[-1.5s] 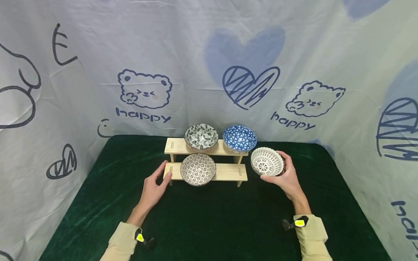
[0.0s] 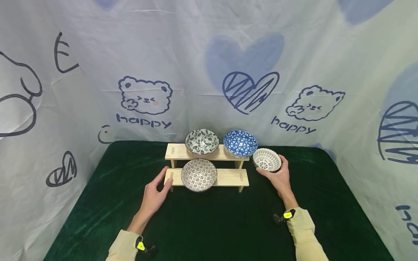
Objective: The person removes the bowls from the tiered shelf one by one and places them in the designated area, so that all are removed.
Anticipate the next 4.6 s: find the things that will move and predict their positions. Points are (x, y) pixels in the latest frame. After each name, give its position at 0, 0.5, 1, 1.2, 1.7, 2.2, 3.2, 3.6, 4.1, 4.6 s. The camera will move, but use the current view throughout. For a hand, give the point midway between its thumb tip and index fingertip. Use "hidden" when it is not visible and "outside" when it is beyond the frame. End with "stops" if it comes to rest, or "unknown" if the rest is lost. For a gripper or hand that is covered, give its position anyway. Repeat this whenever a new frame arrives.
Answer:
right hand: (265, 160) (265, 159) (265, 159) (265, 159) (265, 159) (265, 159) (270, 166) (268, 172) (259, 174) (243, 175)

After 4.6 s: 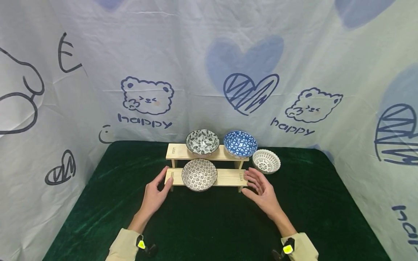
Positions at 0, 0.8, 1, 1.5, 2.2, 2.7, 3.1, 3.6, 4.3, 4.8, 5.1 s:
right hand: (243, 176) (218, 175) (216, 174) (208, 173) (202, 172) stops

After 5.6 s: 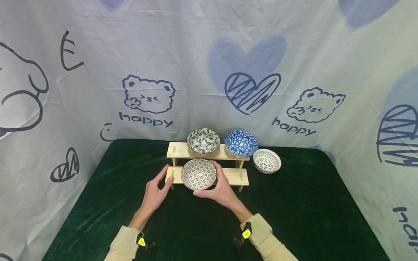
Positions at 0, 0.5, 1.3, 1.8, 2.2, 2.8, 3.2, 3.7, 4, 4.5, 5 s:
brown lattice-patterned bowl: (199, 175) (199, 174) (210, 176) (219, 177) (229, 178) (242, 178) (251, 179) (264, 175) (273, 171) (287, 157) (299, 157)
right hand: (201, 173) (202, 173) (212, 174) (221, 175) (230, 175) (242, 177) (251, 177) (263, 174) (271, 170) (283, 158) (294, 156)

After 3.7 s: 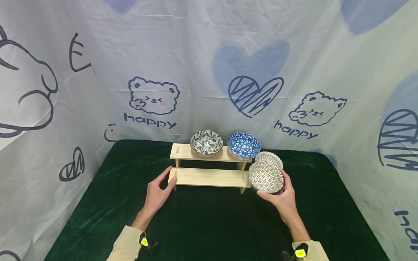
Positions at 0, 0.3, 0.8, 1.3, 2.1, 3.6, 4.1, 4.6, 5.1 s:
brown lattice-patterned bowl: (266, 178) (275, 174) (289, 160) (300, 159) (300, 168) stops
right hand: (265, 177) (273, 173) (285, 160) (296, 159) (297, 168) (296, 167) (298, 168) (304, 165) (299, 159)

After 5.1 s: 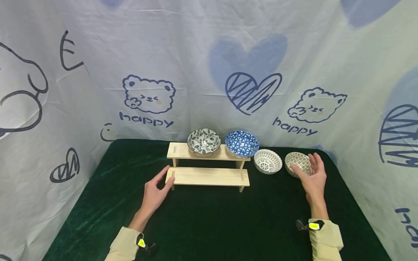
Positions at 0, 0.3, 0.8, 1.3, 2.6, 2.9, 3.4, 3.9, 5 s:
right hand: (298, 156) (289, 155) (273, 156) (263, 157) (246, 147) (244, 147) (244, 145) (244, 146) (246, 150)

